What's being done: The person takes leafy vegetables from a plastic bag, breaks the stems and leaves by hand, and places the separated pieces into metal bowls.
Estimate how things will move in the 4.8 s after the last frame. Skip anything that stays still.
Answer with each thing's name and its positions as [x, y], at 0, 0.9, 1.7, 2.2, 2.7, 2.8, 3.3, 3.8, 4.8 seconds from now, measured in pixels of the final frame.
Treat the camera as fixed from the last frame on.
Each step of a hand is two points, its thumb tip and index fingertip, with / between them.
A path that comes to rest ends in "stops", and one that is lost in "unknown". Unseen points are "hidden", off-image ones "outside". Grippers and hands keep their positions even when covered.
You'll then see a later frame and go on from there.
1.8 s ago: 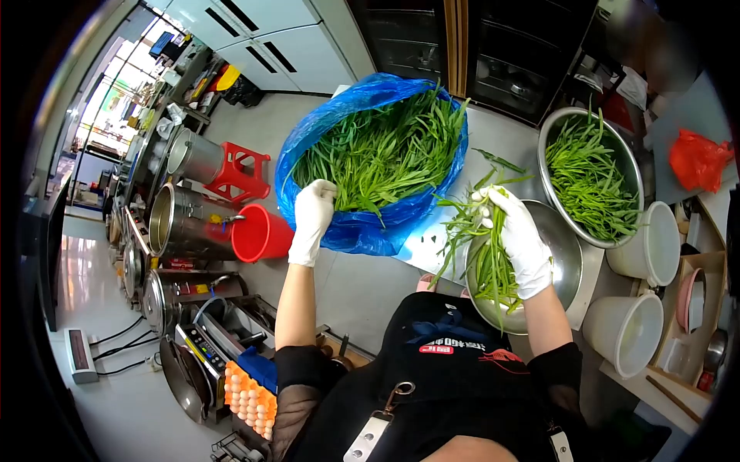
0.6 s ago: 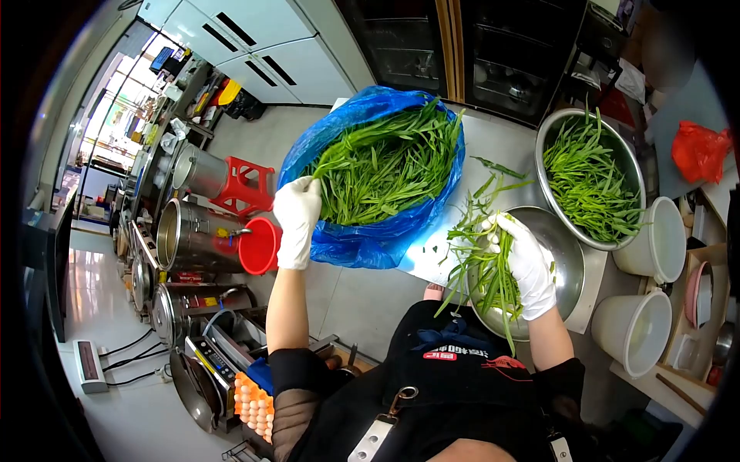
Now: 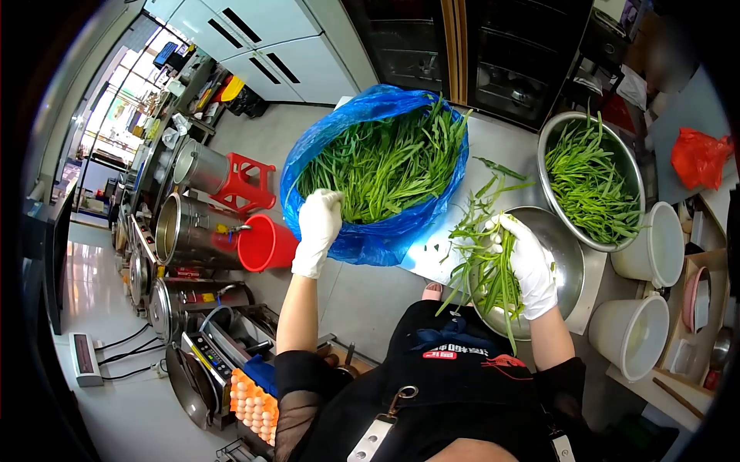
bunch of leafy greens: [493, 266] [481, 257] [482, 234] [494, 252] [490, 255] [487, 258] [483, 259] [497, 262] [502, 250]
leafy green stalk: [364, 179] [378, 173] [393, 219] [398, 215] [404, 216] [407, 213] [401, 180] [446, 214] [465, 232]
left hand: [341, 205]/[342, 197] [364, 202]/[364, 196] [401, 241]/[412, 251] [422, 244]/[424, 246] [420, 246]/[424, 241] [419, 242]/[422, 235] [397, 259]/[395, 249] [394, 273]/[400, 265] [418, 256]/[419, 248]
right hand: [503, 220]/[495, 222] [445, 219]/[448, 221] [431, 241]/[420, 231] [453, 245]/[442, 235] [436, 266]/[435, 254] [433, 265]/[432, 256] [476, 220]/[470, 224] [470, 237]/[464, 226] [478, 233]/[473, 221]

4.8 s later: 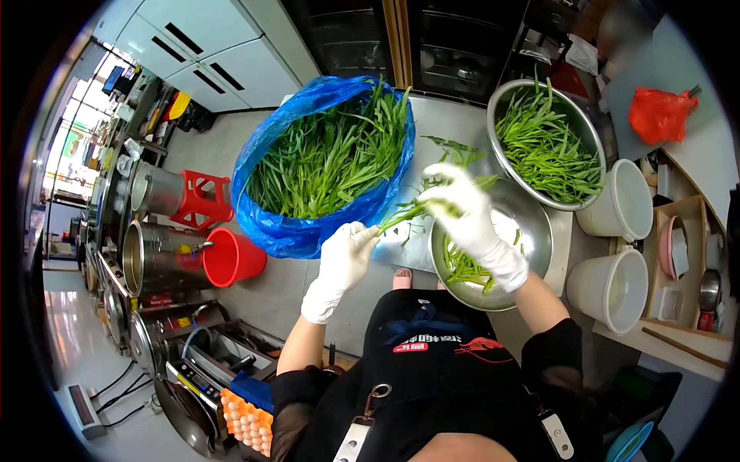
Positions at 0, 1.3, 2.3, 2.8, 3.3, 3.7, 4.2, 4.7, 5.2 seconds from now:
bunch of leafy greens: [460, 219] [536, 238] [476, 244] [453, 242] [451, 223] [444, 215] [445, 209] [427, 210] [443, 206]
branched leafy green stalk: hidden hidden [326, 183] [327, 189] [355, 190] [348, 198] [355, 190] [360, 187] [350, 179]
left hand: [375, 240]/[376, 232] [323, 200]/[308, 201] [305, 211]/[305, 203] [317, 228]/[307, 213] [327, 241]/[310, 228] [318, 240]/[306, 231] [327, 220]/[317, 213] [342, 218]/[332, 211] [319, 215]/[311, 210]
right hand: [432, 206]/[425, 194] [553, 206]/[546, 201] [469, 210]/[461, 209] [430, 211]/[428, 204] [393, 195]/[384, 185] [384, 206]/[377, 198] [421, 158]/[420, 154] [374, 222]/[371, 214] [435, 166]/[430, 167]

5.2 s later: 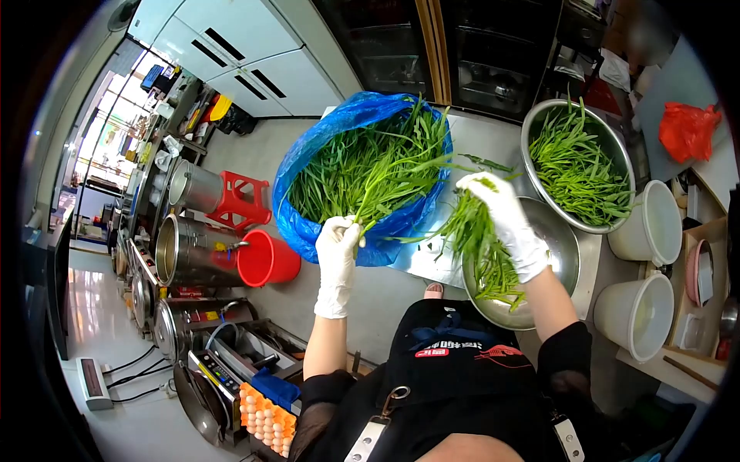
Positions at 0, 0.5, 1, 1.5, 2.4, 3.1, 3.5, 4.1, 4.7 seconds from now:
bunch of leafy greens: [474, 225] [481, 228] [463, 248] [466, 226] [453, 249] [624, 173] [593, 172] hidden hidden
branched leafy green stalk: [387, 194] [396, 207] [391, 225] [387, 230] [421, 229] hidden hidden hidden hidden
left hand: [357, 226]/[350, 221] [365, 243]/[354, 237] [363, 243]/[356, 232] [372, 242]/[369, 227] [412, 231]/[412, 213] [500, 262]/[500, 248] [434, 245]/[436, 236] [338, 197]/[338, 194] [348, 191]/[348, 193]
right hand: [469, 186]/[463, 187] [421, 210]/[418, 201] [422, 219]/[422, 212] [457, 174]/[457, 171] [443, 208]/[441, 205] [645, 138]/[643, 133] [554, 176]/[555, 172] [550, 175]/[551, 162] [476, 235]/[477, 227]

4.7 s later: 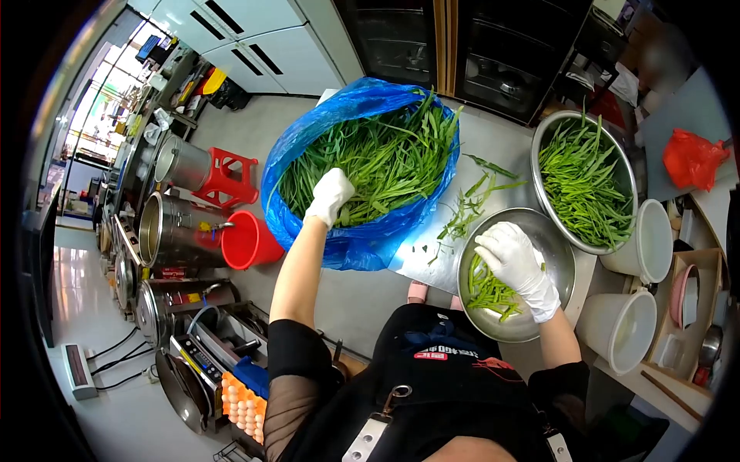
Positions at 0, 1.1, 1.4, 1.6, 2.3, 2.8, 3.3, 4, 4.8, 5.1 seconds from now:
long leafy green stalk: hidden [399, 167] [431, 168] [460, 177] [454, 180] [401, 177] [396, 175] [423, 203] [457, 220] [459, 226]
left hand: [344, 185]/[343, 186] [377, 231]/[369, 225] [382, 216]/[387, 218] [407, 218]/[412, 220] [436, 240]/[435, 236] [385, 245]/[393, 238] [380, 250]/[389, 244] [382, 271]/[395, 263] [403, 247]/[412, 249] [389, 249]/[399, 250]
right hand: [481, 251]/[482, 242] [387, 208]/[377, 210] [417, 205]/[406, 207] [459, 211]/[448, 213] [462, 227]/[449, 227] [399, 228]/[393, 231] [387, 238]/[385, 243] [446, 191]/[439, 183] [486, 213]/[488, 213] [500, 178]/[494, 178]

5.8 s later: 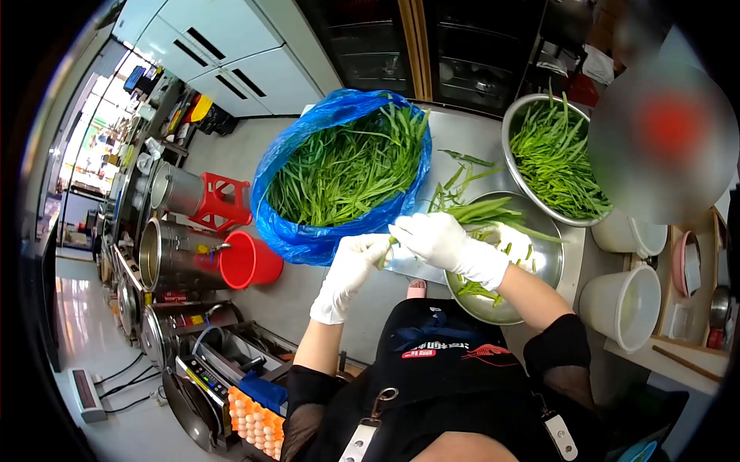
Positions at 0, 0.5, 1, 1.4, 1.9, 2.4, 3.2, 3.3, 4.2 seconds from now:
long leafy green stalk: [462, 216] [477, 257] [555, 233] [542, 244] [531, 252] [456, 190] [460, 144] [456, 143] [432, 194]
thick leafy green stalk: hidden hidden hidden hidden [349, 186] [359, 171] [363, 147] [359, 149] [351, 147]
left hand: [389, 240]/[397, 249] [442, 244]/[447, 250] [344, 188]/[346, 188] [341, 201]/[343, 197] [324, 209]/[322, 203] [332, 206]/[335, 198] [316, 199]/[320, 184] [313, 181]/[314, 171] [343, 193]/[349, 198]
right hand: [407, 244]/[395, 231] [472, 220]/[465, 216] [583, 184]/[574, 176] [555, 194]/[544, 189] [541, 194]/[531, 193] [375, 181]/[368, 166] [388, 140]/[388, 141] [385, 137]/[383, 138] [359, 208]/[354, 197]

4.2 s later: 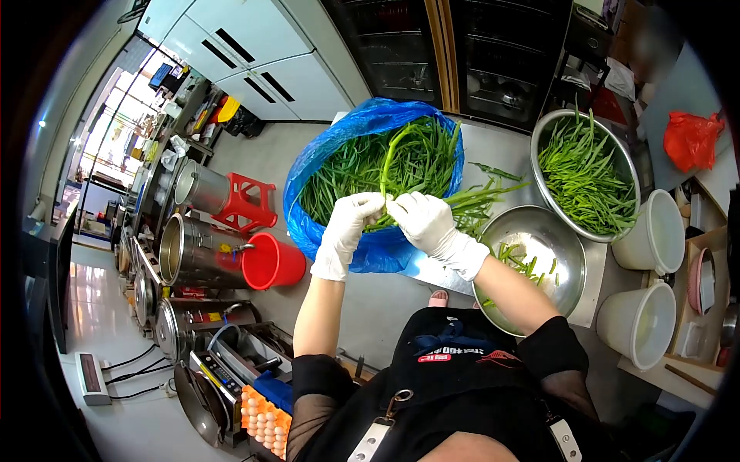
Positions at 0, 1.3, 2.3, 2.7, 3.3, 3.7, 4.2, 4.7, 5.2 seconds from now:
long leafy green stalk: [468, 206] [486, 200] [473, 214] [495, 275] [614, 259] [592, 251] [588, 260] [579, 263] [580, 270]
thick leafy green stalk: [391, 156] [392, 229] [434, 219] [475, 253] hidden hidden hidden hidden hidden
left hand: [381, 200]/[386, 205] [346, 263]/[347, 253] [389, 256]/[390, 250] [467, 260]/[478, 252] [414, 198]/[406, 186] [323, 169]/[303, 169] [362, 183]/[363, 184] [361, 198]/[357, 200] [352, 192]/[341, 186]
right hand: [397, 216]/[392, 204] [426, 224]/[419, 220] [406, 255]/[395, 241] [497, 236]/[493, 228] [653, 233]/[648, 222] [627, 220]/[621, 210] [621, 227]/[614, 219] [609, 234]/[601, 228] [604, 241]/[597, 235]

